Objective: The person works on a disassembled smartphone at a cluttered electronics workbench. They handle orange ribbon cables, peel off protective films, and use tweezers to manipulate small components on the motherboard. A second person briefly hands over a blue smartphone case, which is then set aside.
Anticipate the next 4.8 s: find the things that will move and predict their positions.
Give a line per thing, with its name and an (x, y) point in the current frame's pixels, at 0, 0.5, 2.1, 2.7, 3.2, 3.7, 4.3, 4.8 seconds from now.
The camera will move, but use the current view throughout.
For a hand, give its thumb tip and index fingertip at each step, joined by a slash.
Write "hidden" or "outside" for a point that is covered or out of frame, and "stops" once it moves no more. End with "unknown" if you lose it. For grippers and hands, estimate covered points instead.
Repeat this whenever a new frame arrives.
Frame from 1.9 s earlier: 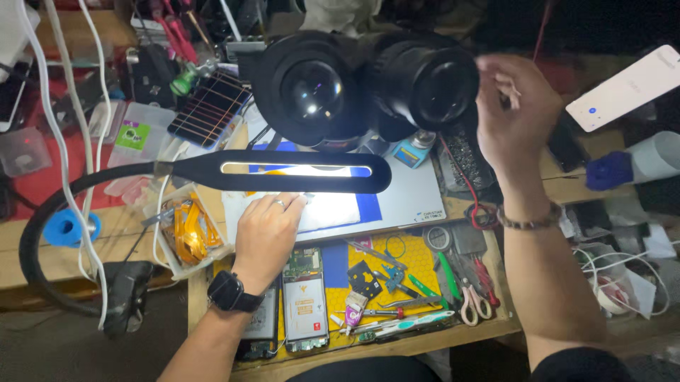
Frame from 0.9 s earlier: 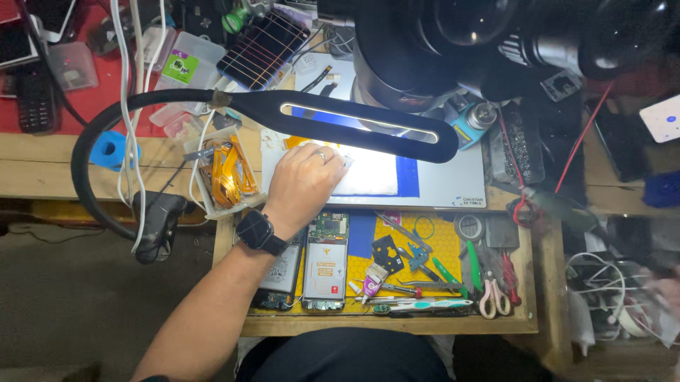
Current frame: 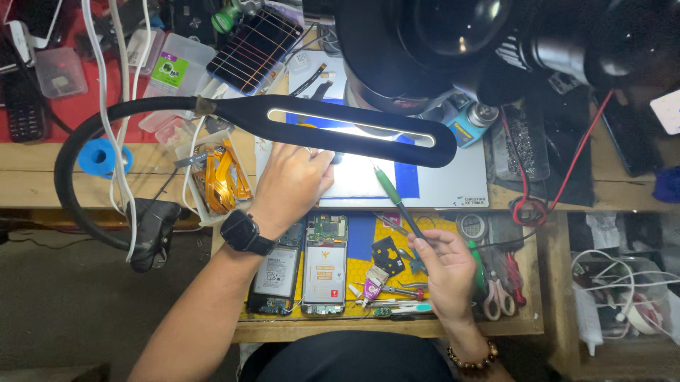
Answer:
green-handled soldering iron: (397, 202) (384, 198) outside (379, 186) (365, 188) (364, 184) (363, 177) (363, 177)
black flex cable with gold connectors: (335, 159) (319, 165) (301, 223) (289, 214) (290, 208) (287, 211) (289, 220) (307, 225)
left hand: (330, 167)/(330, 154) (317, 172)/(319, 162) (309, 221)/(309, 209) (303, 212)/(293, 202) (302, 207)/(296, 200) (299, 212)/(292, 199) (290, 220)/(288, 209) (304, 225)/(302, 216)
right hand: (418, 243)/(423, 232) (404, 236)/(409, 218) outside (406, 217)/(405, 205) (386, 213)/(387, 197) (374, 209)/(384, 188) (367, 246)/(364, 237) (418, 273)/(412, 265)

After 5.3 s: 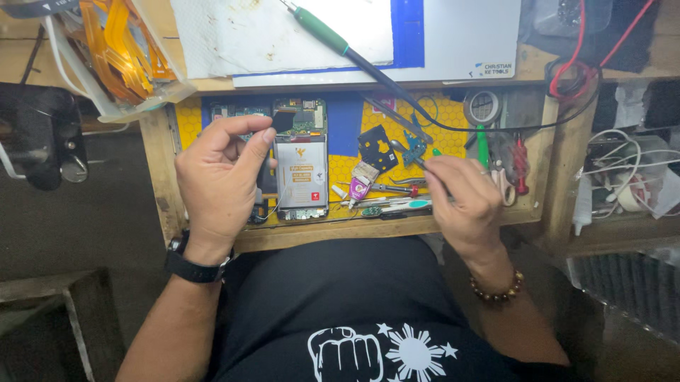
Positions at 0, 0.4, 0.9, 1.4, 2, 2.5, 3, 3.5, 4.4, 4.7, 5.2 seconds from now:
black flex cable with gold connectors: (274, 129) (269, 137) (214, 130) (171, 128) (166, 130) (157, 130) (162, 134) (212, 136) (222, 131) (225, 129) (237, 126)
curved metal tweezers: (418, 160) (378, 124) (344, 138) (162, 28) outside outside outside (318, 104) (320, 114) (322, 112) (338, 114)
left hand: (270, 135)/(266, 121) (265, 144)/(260, 125) (206, 120)/(208, 109) (171, 122)/(168, 104) (172, 129)/(168, 110) (166, 130)/(163, 111) (162, 133)/(160, 114) (209, 131)/(202, 104) (227, 129)/(198, 82) (229, 130)/(206, 85) (236, 126)/(217, 82)
right hand: (427, 172)/(427, 161) (389, 138)/(388, 118) (341, 153)/(325, 133) (125, 61)/(86, 32) outside outside (16, 18)/outside (303, 137)/(298, 123) (309, 142)/(298, 135) (310, 139)/(307, 126) (331, 144)/(328, 124)

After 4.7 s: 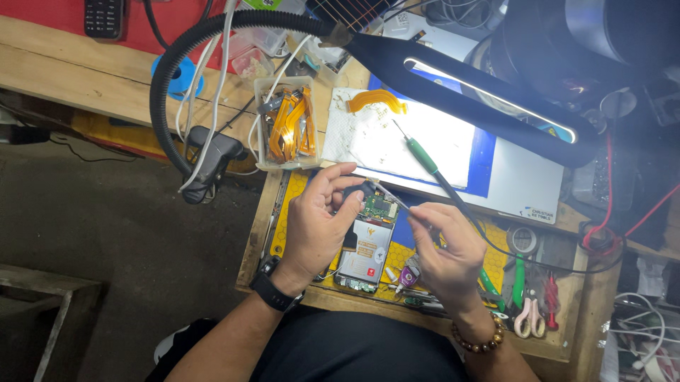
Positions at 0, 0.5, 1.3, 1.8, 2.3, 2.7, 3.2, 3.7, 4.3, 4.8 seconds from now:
black flex cable with gold connectors: (357, 195) (362, 195) (370, 198) (370, 199) (364, 199) (355, 206) (352, 205) (352, 207) (360, 196) (380, 196)
curved metal tweezers: (398, 202) (406, 205) (416, 211) (412, 210) (403, 205) (301, 105) (262, 78) (259, 78) (392, 171) (415, 214)
left hand: (361, 197)/(355, 166) (364, 195)/(359, 165) (370, 199)/(366, 170) (370, 202)/(367, 173) (365, 201)/(361, 172) (363, 207)/(358, 190) (352, 209)/(354, 193) (354, 208)/(346, 188) (351, 199)/(354, 186) (374, 202)/(377, 188)
right hand: (413, 218)/(416, 209) (417, 226)/(417, 212) (426, 231)/(428, 218) (420, 231)/(422, 218) (413, 222)/(416, 210) (327, 125)/(325, 112) (272, 84)/(272, 76) (275, 83)/(273, 75) (409, 192)/(410, 181) (431, 235)/(437, 225)

